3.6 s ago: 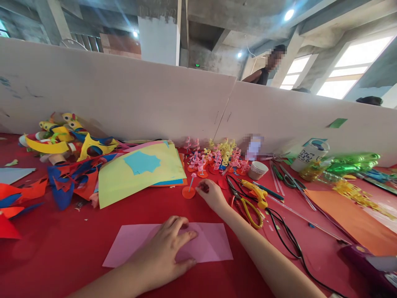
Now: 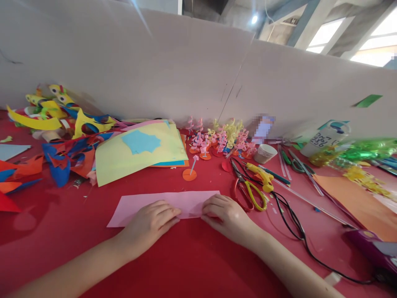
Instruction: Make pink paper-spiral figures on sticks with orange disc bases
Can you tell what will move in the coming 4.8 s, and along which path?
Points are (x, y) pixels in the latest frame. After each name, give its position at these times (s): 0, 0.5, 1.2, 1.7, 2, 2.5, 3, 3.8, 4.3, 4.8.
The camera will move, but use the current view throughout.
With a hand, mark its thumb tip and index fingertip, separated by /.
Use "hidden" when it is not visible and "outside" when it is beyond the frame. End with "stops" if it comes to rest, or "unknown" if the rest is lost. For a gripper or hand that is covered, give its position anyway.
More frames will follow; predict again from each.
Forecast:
left hand: (179, 218)/(182, 216) (175, 214)/(177, 209) (171, 216)/(190, 218) (172, 215)/(190, 218) (173, 216)/(191, 220) (178, 217)/(191, 220) (162, 215)/(160, 221) (159, 220)/(155, 225) (139, 221)/(141, 226) (137, 220)/(133, 224)
right hand: (204, 216)/(203, 218) (210, 210)/(215, 213) (202, 212)/(213, 207) (215, 212)/(219, 202) (227, 211)/(228, 201) (199, 208)/(194, 209) (196, 211)/(191, 214) (181, 224)/(159, 224) stops

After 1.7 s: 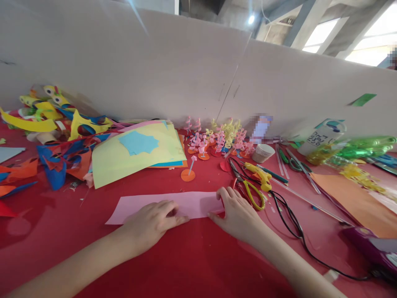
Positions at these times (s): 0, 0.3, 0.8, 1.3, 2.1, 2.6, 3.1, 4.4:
left hand: (170, 217)/(189, 219) (172, 218)/(190, 221) (176, 219)/(189, 221) (160, 217)/(158, 223) (157, 222)/(153, 227) (137, 224)/(139, 228) (135, 222)/(131, 227) (124, 224)/(117, 226)
right hand: (214, 213)/(218, 202) (226, 211)/(227, 201) (198, 209)/(193, 210) (194, 212)/(190, 215) (180, 226)/(157, 226) (180, 224)/(156, 225) (179, 225)/(156, 224) (146, 242)/(136, 228)

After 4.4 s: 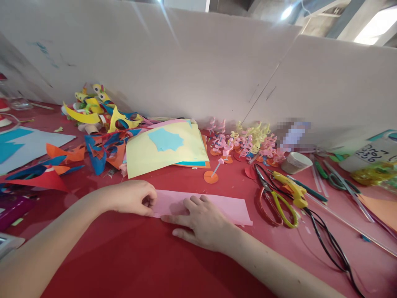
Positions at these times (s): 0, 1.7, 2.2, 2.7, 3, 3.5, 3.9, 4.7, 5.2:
pink paper sheet: (194, 208) (193, 206) (191, 206) (235, 179) (237, 195) (212, 189) (221, 196) (201, 166) (179, 148)
left hand: (152, 213)/(146, 213) (155, 216)/(149, 206) (131, 211)/(142, 206) (167, 139)/(188, 163) (209, 164)/(209, 156) (209, 184)/(214, 178) (218, 199)/(202, 211) (198, 172)/(197, 173) (183, 158)/(183, 159)
right hand: (172, 234)/(163, 218) (176, 230)/(163, 216) (178, 226)/(168, 211) (243, 164)/(241, 170) (239, 172)/(238, 175) (248, 158)/(235, 167) (258, 148)/(254, 156) (224, 169)/(227, 177) (213, 170)/(214, 182)

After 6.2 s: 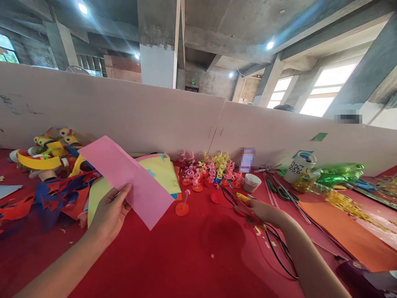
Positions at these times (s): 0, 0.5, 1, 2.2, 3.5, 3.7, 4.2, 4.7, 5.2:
scissors with red and yellow handles: (243, 210) (215, 218) (198, 241) (196, 243) (196, 240) (196, 239) (199, 240) stops
left hand: (134, 185)/(131, 182) (135, 185)/(136, 183) (129, 182)/(130, 181) (133, 185)/(136, 181) (134, 184)/(137, 182) (133, 185)/(135, 184) (136, 187)/(135, 184) (143, 194)/(144, 192) (143, 192)/(144, 190)
right hand: (234, 205)/(238, 214) (216, 208)/(207, 228) (199, 244)/(206, 262) (196, 249)/(202, 263) (198, 253)/(207, 255) (196, 254)/(207, 254) (204, 255)/(204, 259) (207, 255)/(205, 260) (206, 256)/(209, 257)

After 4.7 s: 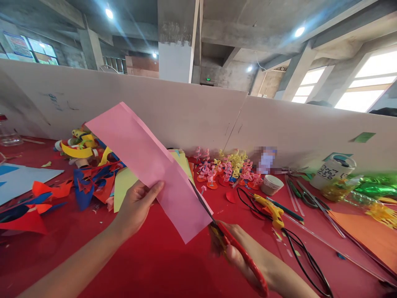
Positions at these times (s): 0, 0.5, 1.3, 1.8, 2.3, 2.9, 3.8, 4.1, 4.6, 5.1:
pink paper sheet: (152, 167) (152, 167) (155, 175) (157, 177) (158, 177) (161, 182) (166, 188) (170, 195) (173, 201) (172, 203)
left hand: (163, 183)/(164, 182) (164, 181)/(165, 179) (164, 185)/(167, 182) (169, 189)/(170, 194) (168, 189)/(169, 192) (173, 197)/(171, 207) (178, 201)/(179, 202) (172, 197)/(173, 194) (174, 197)/(175, 202) (175, 198)/(176, 201)
right hand: (228, 249)/(223, 254) (227, 250)/(226, 252) (222, 254)/(219, 257) (224, 255)/(217, 255) (225, 255)/(224, 254) (224, 257)/(213, 252) (229, 263)/(223, 255) (225, 261)/(225, 253) (228, 265)/(218, 256) (229, 265)/(218, 255)

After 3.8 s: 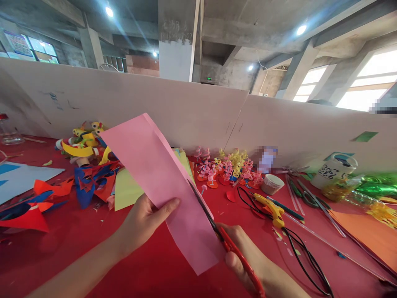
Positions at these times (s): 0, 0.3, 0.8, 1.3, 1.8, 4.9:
pink paper sheet: (167, 186) (170, 193) (173, 199) (173, 202) (170, 199) (184, 230)
left hand: (179, 200)/(179, 200) (173, 195)/(174, 193) (175, 195)/(176, 201) (175, 197)/(177, 200) (167, 191)/(170, 195) (170, 193)/(169, 195)
right hand: (230, 261)/(224, 253) (225, 259)/(226, 251) (229, 263)/(218, 254) (230, 263)/(218, 254) (226, 262)/(226, 253) (220, 263)/(208, 251)

